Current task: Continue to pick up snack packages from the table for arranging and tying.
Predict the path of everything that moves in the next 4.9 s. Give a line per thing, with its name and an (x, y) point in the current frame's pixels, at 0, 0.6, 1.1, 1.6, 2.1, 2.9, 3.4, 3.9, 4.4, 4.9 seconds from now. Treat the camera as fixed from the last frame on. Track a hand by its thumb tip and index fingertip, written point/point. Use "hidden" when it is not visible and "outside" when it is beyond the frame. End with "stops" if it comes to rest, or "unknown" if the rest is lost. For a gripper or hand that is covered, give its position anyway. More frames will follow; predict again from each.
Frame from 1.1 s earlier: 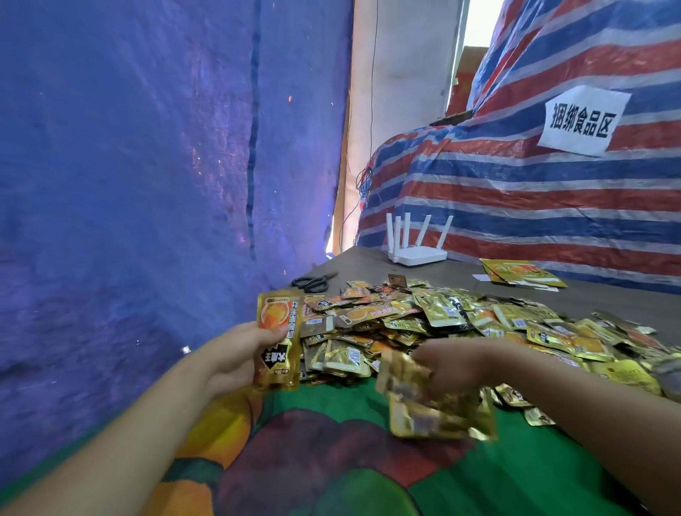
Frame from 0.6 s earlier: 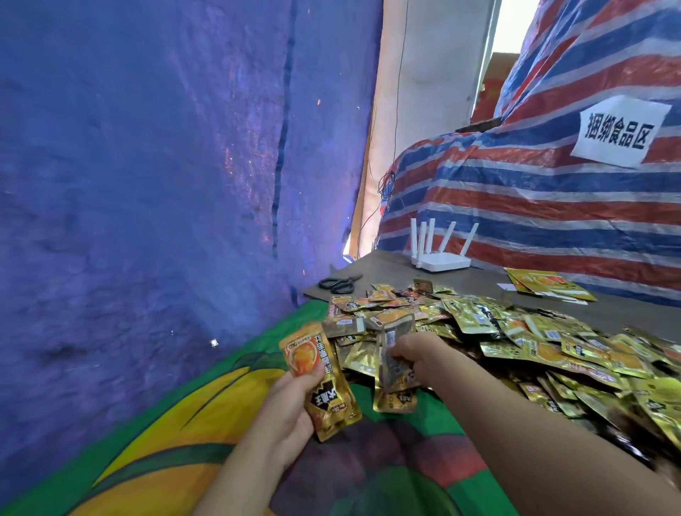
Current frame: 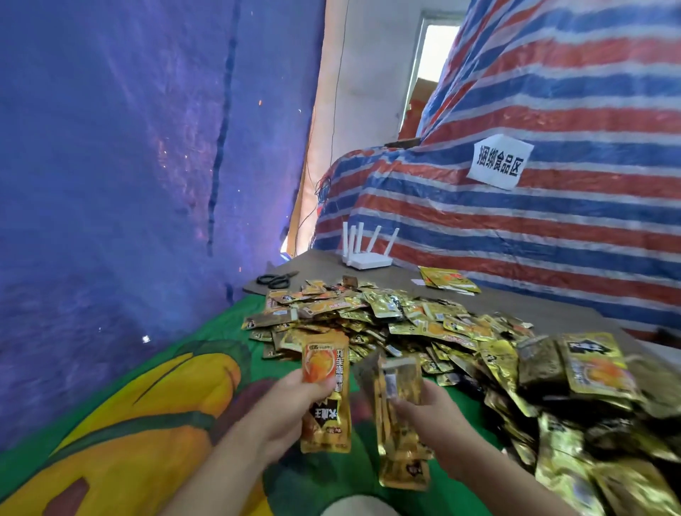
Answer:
stack of gold and orange snack packets: (326, 392) (396, 435) (472, 506) outside outside outside outside outside outside outside
bunch of gold snack packets: (400, 417) (467, 445) hidden hidden hidden hidden hidden hidden hidden hidden
left hand: (337, 384)/(342, 375) (412, 442)/(403, 418) outside/(438, 450) outside outside outside outside outside outside outside
right hand: (392, 404)/(387, 397) (440, 447)/(448, 432) outside/(467, 491) outside outside outside outside outside outside outside/(475, 497)

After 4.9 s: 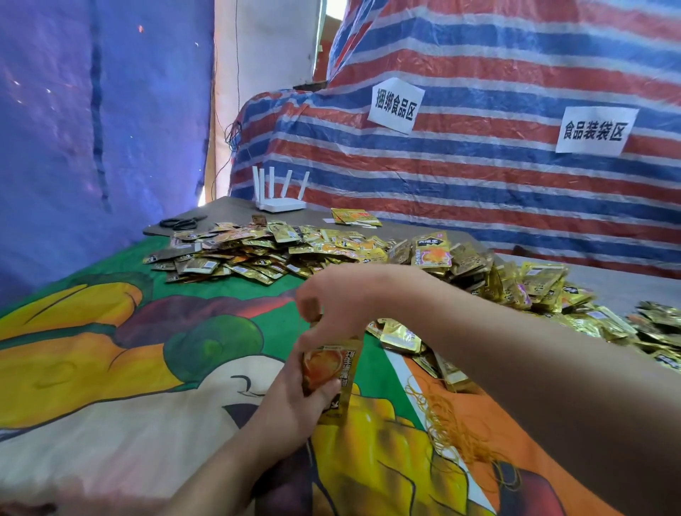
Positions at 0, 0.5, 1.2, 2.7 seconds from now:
stack of gold and orange snack packets: (331, 372) (320, 361) (322, 365) (532, 278)
thin yellow rubber band: (317, 335) (321, 351) (323, 360) hidden
left hand: (336, 379)/(326, 349) (329, 369)/(321, 347) (334, 373)/(316, 346) (344, 324)/(342, 316)
right hand: (291, 339)/(310, 318) (315, 350)/(329, 342) (342, 341)/(339, 340) (534, 253)/(548, 269)

